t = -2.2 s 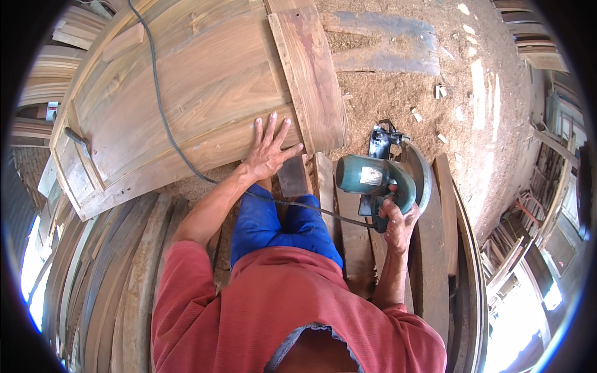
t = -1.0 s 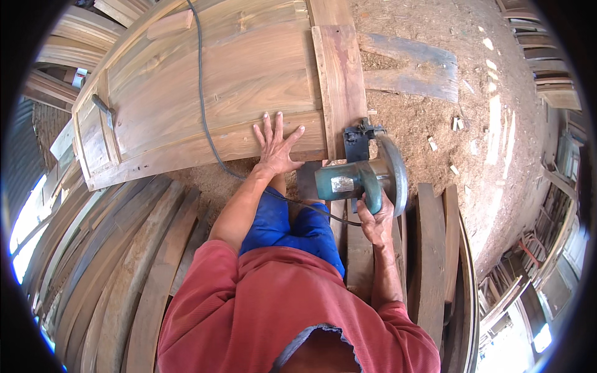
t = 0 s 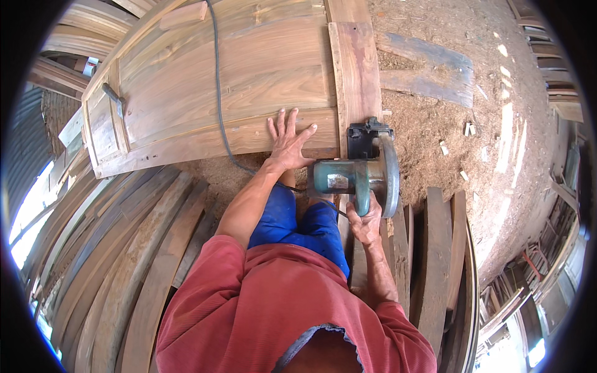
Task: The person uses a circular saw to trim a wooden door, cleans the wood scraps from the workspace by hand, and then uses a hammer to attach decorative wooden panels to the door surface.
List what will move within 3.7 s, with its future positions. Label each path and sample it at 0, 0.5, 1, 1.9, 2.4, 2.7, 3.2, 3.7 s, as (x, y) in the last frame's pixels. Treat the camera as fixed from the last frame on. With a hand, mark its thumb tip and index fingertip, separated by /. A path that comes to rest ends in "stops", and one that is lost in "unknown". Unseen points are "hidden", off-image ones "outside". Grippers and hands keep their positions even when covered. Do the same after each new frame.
green circular saw: (360, 173) (358, 171) (359, 168) (359, 164) (385, 205) (401, 202) (402, 198) (399, 187)
right hand: (350, 204)/(355, 199) (349, 202)/(353, 198) (349, 200)/(354, 195) (352, 195)/(355, 189) (375, 232)/(380, 223) (392, 222)/(397, 216) (393, 214)/(396, 208) (389, 213)/(395, 202)

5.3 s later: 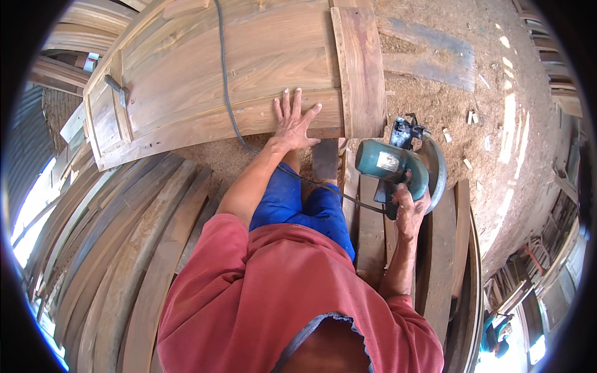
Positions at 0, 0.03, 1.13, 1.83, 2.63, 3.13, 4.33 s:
green circular saw: (399, 166) (401, 166) (415, 178) (414, 181) (415, 180) (414, 178) (419, 175)
black power cord: (241, 140) (241, 140) (231, 167) (202, 149) (204, 143) (211, 155) (172, 115)
left hand: (316, 144)/(318, 107) (316, 144)/(317, 108) (266, 189)/(265, 177) (210, 150)/(213, 145) (200, 140)/(204, 135) (209, 154)/(211, 150) (165, 101)/(168, 97)
right hand: (402, 185)/(408, 176) (404, 186)/(410, 176) (418, 192)/(419, 189) (420, 191)/(421, 187) (417, 189)/(417, 189) (416, 185)/(419, 181) (425, 185)/(424, 182)

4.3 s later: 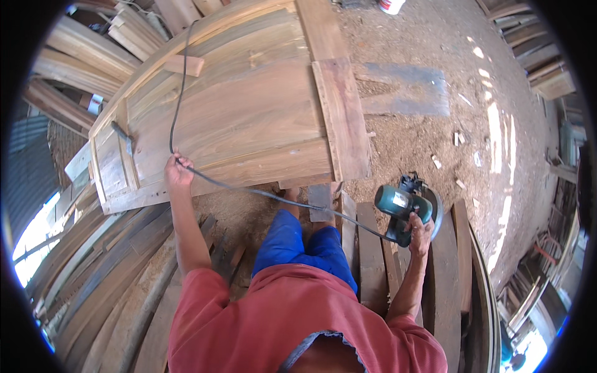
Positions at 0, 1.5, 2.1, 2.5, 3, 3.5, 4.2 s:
green circular saw: (408, 205) (399, 204) (399, 201) (395, 198) (375, 198) (365, 198) (356, 194)
black power cord: (183, 165) (237, 169) stops
left hand: (172, 151)/(175, 148) (300, 194)/(308, 164) (304, 182)/(324, 176) (303, 181)/(323, 176) (302, 182)/(324, 175) (304, 189)/(307, 157) (304, 189)/(308, 157)
right hand: (415, 213)/(414, 211) (404, 215)/(407, 211) (402, 212)/(405, 211) (392, 217)/(397, 212) (371, 219)/(376, 212) (362, 222)/(367, 216) (351, 221)/(355, 215)

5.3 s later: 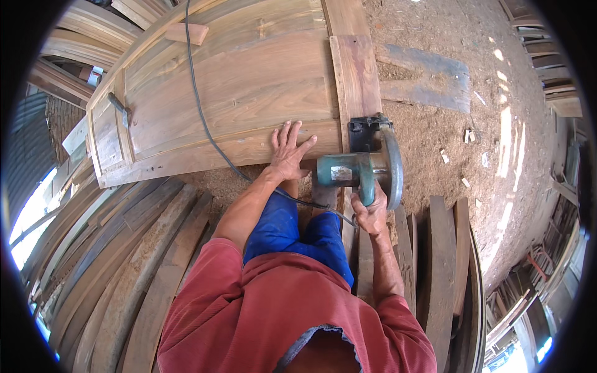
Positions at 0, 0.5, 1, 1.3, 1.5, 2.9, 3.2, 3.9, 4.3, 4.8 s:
green circular saw: (362, 167) (362, 162) (362, 157) (362, 153) (361, 151) (391, 156) (410, 200) (413, 201) (412, 200) (435, 204)
reddish wooden guide board with crosspiece: (357, 90) (357, 90) (357, 90) (357, 90) (357, 90) (357, 90) (357, 90) (251, 59) (244, 57) (244, 57)
right hand: (356, 196)/(359, 188) (357, 192)/(358, 183) (356, 185)/(357, 173) (356, 181)/(358, 167) (356, 176)/(357, 162) (380, 182)/(386, 164) (403, 211)/(408, 202) (410, 212)/(411, 205) (410, 210)/(411, 205) (439, 217)/(440, 211)

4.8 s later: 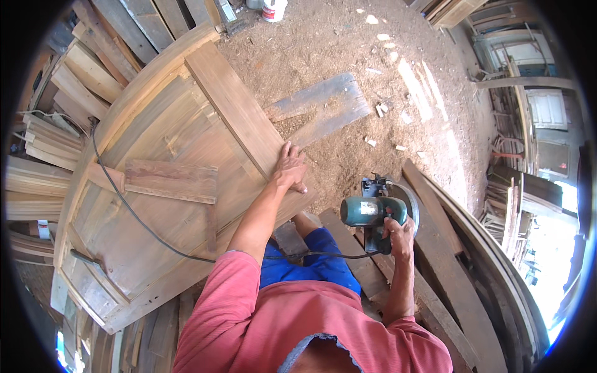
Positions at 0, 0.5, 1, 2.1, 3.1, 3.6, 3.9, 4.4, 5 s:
green circular saw: (380, 211) (364, 183) (370, 172) (379, 153) (416, 113) (393, 78) (367, 46) (349, 24) outside
black power cord: (185, 256) (185, 256) (185, 256) (231, 231) (240, 84) (249, 62) (246, 65) (250, 38) (183, 25)
left hand: (305, 189)/(303, 169) (302, 193)/(302, 169) (290, 176)/(272, 162) (228, 218)/(205, 222) (242, 77)/(226, 77) (248, 52)/(231, 48) (242, 40)/(224, 39) (265, 24)/(252, 25) outside/(182, 1)
right hand: (388, 219)/(387, 212) (371, 184)/(369, 182) (369, 165)/(373, 169) (381, 149)/(383, 150) (422, 107)/(423, 110) (392, 69)/(395, 72) (365, 43)/(366, 42) (346, 20)/(345, 18) outside

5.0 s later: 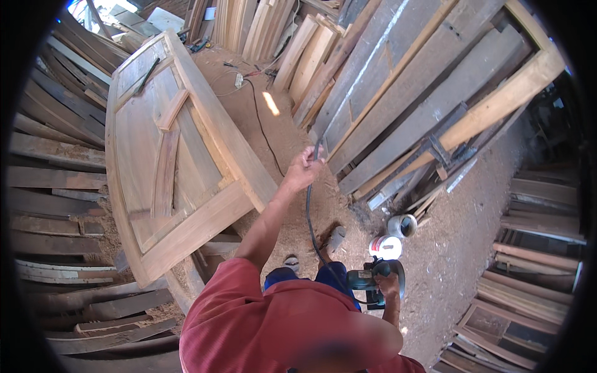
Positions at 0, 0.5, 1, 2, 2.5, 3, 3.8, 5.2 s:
green circular saw: (377, 279) (353, 169) (310, 95) (265, 82) (274, 97) (272, 115) (245, 91) (245, 91)
black power cord: (313, 160) (265, 149) (282, 167) (246, 115) stops
reddish wooden guide board with crosspiece: (165, 173) (165, 173) (165, 173) (165, 173) (165, 173) (165, 173) (165, 173) (148, 152)
small pale wooden block: (173, 110) (173, 110) (173, 110) (173, 110) (173, 110) (173, 110) (173, 110) (249, 86)
left hand: (320, 161)/(319, 154) (267, 145)/(264, 138) (269, 157)/(266, 151) (222, 123)/(198, 115) (225, 128)/(199, 118) (226, 127)/(200, 119) (225, 118)/(203, 115) (142, 161)/(145, 168)
right hand: (375, 276)/(375, 279) (350, 174)/(354, 174) (309, 104)/(309, 101) (269, 96)/(269, 97) (277, 110)/(277, 110) (284, 126)/(282, 127) (189, 83)/(181, 79) (252, 88)/(261, 92)

